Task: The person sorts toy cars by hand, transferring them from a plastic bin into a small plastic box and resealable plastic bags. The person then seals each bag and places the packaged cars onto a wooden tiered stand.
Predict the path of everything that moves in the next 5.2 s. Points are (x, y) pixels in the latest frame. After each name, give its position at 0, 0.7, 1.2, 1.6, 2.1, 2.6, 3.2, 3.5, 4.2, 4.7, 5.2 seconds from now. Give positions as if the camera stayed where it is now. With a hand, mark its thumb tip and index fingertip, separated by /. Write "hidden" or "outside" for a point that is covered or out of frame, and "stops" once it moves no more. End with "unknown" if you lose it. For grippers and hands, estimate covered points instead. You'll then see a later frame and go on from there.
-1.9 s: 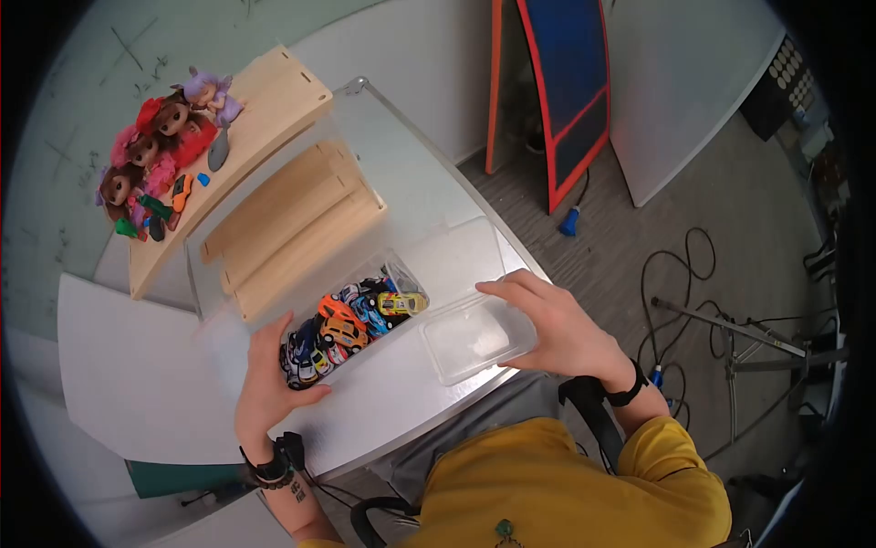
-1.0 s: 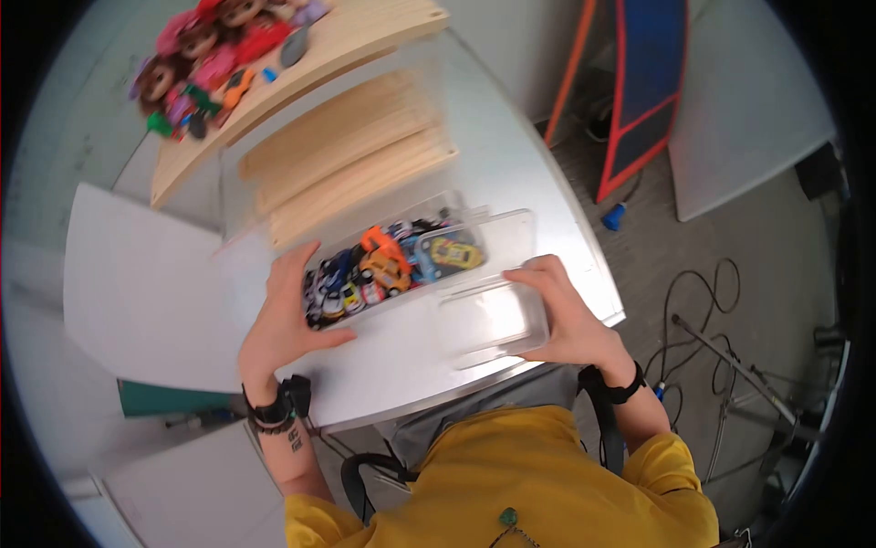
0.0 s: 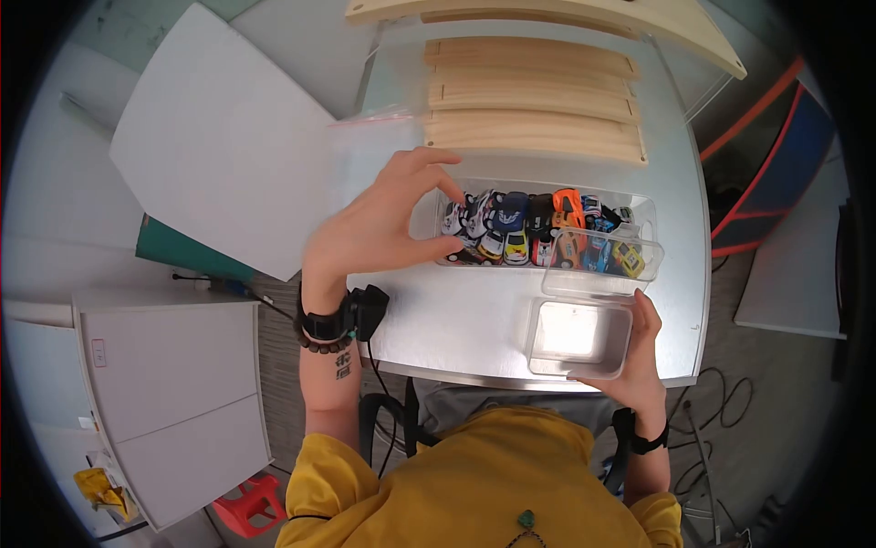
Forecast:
small clear plastic box with hinged lid: (583, 325) (576, 326) (576, 326) (576, 326) (576, 326) (576, 326) (576, 326) (576, 326) (577, 341) (572, 343) (564, 343)
white toy car with black markings: (457, 216) (457, 215) (459, 212) (453, 204) (453, 185) (561, 333) (583, 325) (564, 327) (540, 351) (531, 353) (526, 350)
left hand: (448, 251)/(462, 190) (447, 238)/(454, 196) (451, 227)/(455, 196) (449, 213)/(448, 196) (443, 195)/(446, 182) (524, 314)/(550, 304) (512, 366)/(543, 310) (523, 389)/(540, 303) (529, 388)/(537, 318) (523, 392)/(536, 321) (520, 396)/(530, 355)
right hand: (569, 378)/(637, 289) (601, 405)/(656, 291) (622, 398)/(662, 291) (629, 398)/(661, 289) (633, 395)/(659, 290) (684, 376)/(684, 333) (573, 352)/(594, 299) (559, 351)/(567, 307) (546, 367)/(554, 336) (543, 373)/(545, 345) (582, 413)/(602, 351)

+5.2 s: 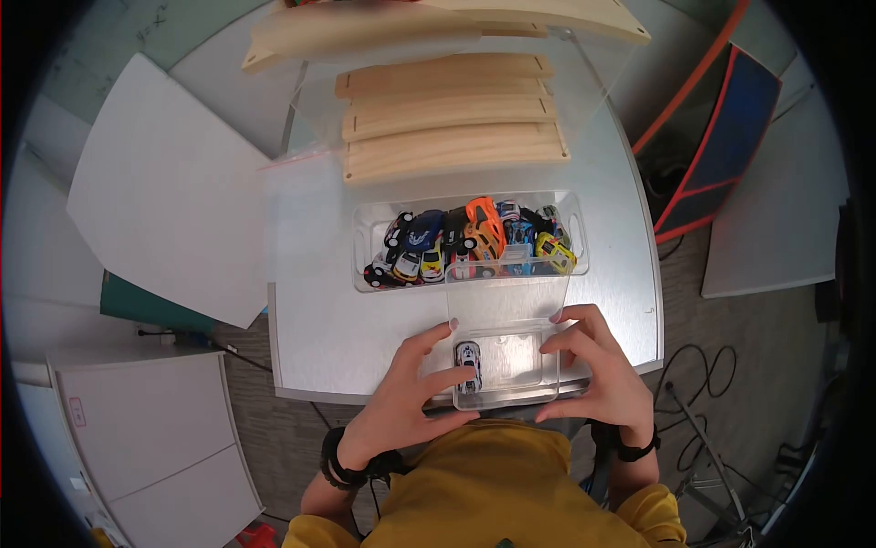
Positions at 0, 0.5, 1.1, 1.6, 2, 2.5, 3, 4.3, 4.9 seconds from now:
white toy car with black markings: (398, 229) (398, 229) (394, 239) (391, 234) (518, 421) (527, 415) (494, 357) (483, 359) (483, 359)
left hand: (472, 411)/(473, 370) (463, 411)/(462, 382) (395, 263)/(393, 228) (385, 250)/(388, 220) (487, 430)/(512, 417) (502, 442)/(520, 433) (479, 410)/(450, 343) (475, 401)/(456, 356) (473, 397)/(452, 375)
right hand: (538, 418)/(546, 355) (529, 393)/(523, 350) (522, 408)/(525, 339) (523, 417)/(530, 331) (577, 409)/(583, 370) (527, 420)/(514, 379) (494, 375)/(496, 342) (495, 379)/(494, 358) (516, 390)/(502, 357)

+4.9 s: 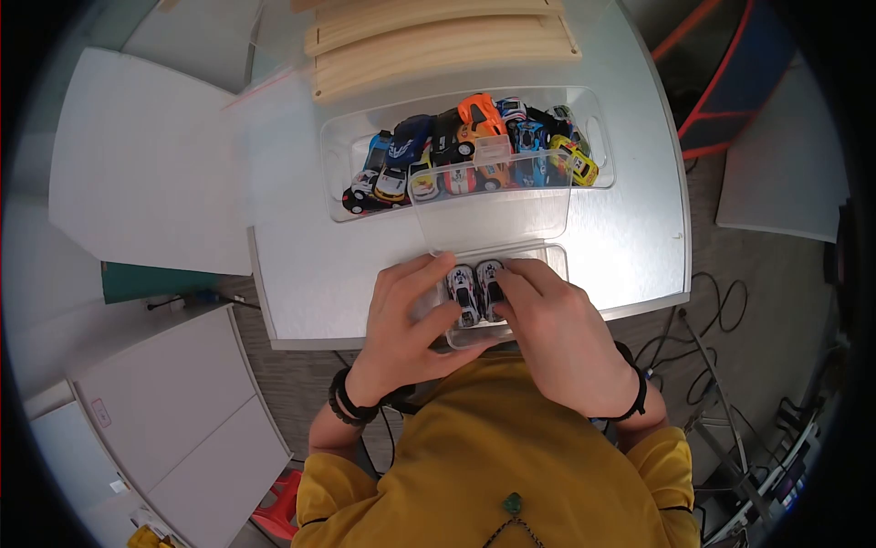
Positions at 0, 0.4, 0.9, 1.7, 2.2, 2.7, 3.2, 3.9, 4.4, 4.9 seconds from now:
dark blue toy car: (409, 140) (409, 140) (409, 140) (409, 140) (409, 140) (409, 140) (409, 140) (406, 140) (452, 350) (519, 390)
left hand: (481, 334)/(454, 312) (479, 332)/(456, 299) (482, 332)/(483, 293) (479, 333)/(488, 304) (488, 328)/(468, 297) (491, 331)/(470, 299) (493, 331)/(468, 295) (397, 204)/(412, 173) (426, 377)/(400, 385) (497, 396)/(511, 389)
right hand: (530, 327)/(512, 288) (581, 262)/(588, 263) (565, 248)/(570, 268) (563, 251)/(568, 268) (565, 250)/(567, 267) (567, 252)/(568, 268) (561, 255)/(568, 265) (556, 257)/(573, 266) (619, 297)/(612, 292) (536, 411)/(511, 352)

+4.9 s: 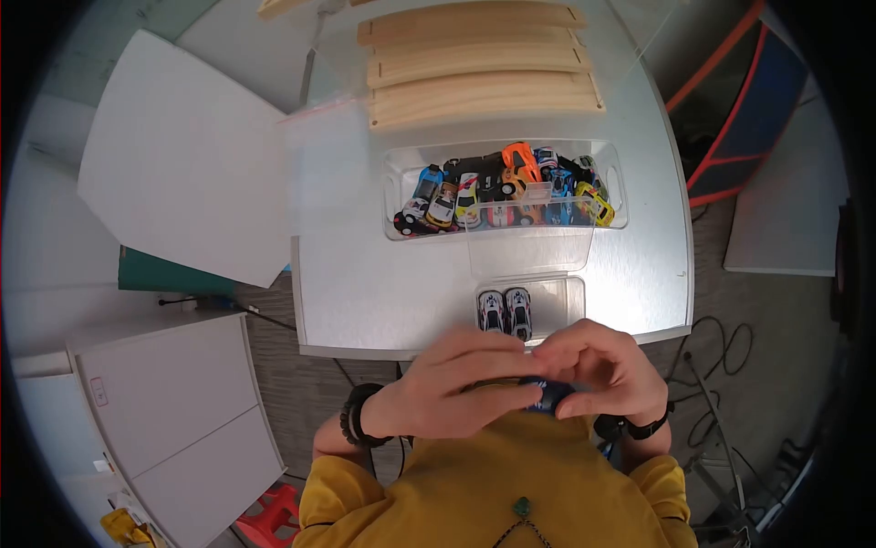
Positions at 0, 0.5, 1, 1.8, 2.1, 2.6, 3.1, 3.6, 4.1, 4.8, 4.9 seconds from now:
dark blue toy car: (542, 395) (552, 319) (553, 311) (551, 307) (556, 308) (552, 311) stops
left hand: (520, 401)/(535, 392) (515, 367)/(512, 306) (509, 365)/(504, 307) stops
right hand: (557, 411)/(538, 358) (545, 339)/(538, 294) (556, 320)/(546, 293) (559, 310)/(551, 288) (558, 308)/(556, 291) (556, 326)/(563, 299) (555, 326)/(558, 290) (557, 324)/(565, 290) (558, 320)/(570, 315) (576, 348)/(572, 331) (575, 346)/(571, 333)

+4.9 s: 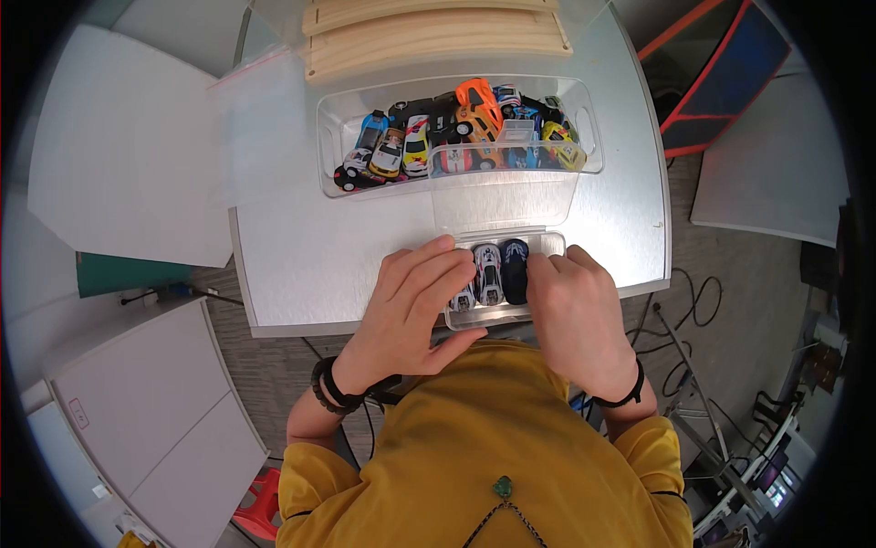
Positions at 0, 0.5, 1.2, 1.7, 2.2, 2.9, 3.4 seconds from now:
left hand: (476, 328)/(470, 267) (475, 329)/(474, 274) (466, 333)/(483, 296) (468, 331)/(481, 293) (471, 327)/(488, 288) (481, 333)/(465, 306) (429, 279)/(403, 329)
right hand: (548, 304)/(543, 290) (540, 288)/(543, 282) (554, 249)/(571, 271) (550, 251)/(571, 271) (551, 249)/(571, 271) (580, 237)/(583, 267) (573, 227)/(606, 268)

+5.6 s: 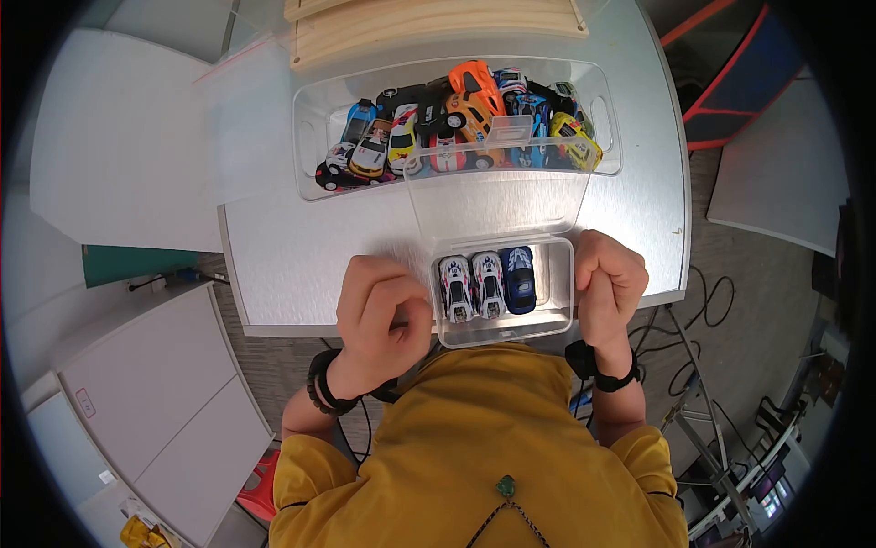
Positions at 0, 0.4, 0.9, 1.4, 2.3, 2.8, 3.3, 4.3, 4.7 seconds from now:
black toy car: (434, 105) (434, 105) (434, 105) (434, 105) (434, 105) (428, 109) (416, 107) (467, 329) (529, 316)
left hand: (406, 291)/(414, 288) (422, 292)/(422, 270) (403, 288)/(387, 318) (413, 271)/(391, 326) (375, 170)/(385, 98) (414, 142)/(439, 76) (408, 124)/(443, 76) (438, 343)/(483, 312) (498, 329)/(542, 318)
right hand: (591, 266)/(586, 284) (585, 266)/(577, 284) (600, 244)/(596, 249) (585, 226)/(613, 277) (569, 228)/(602, 268) stops

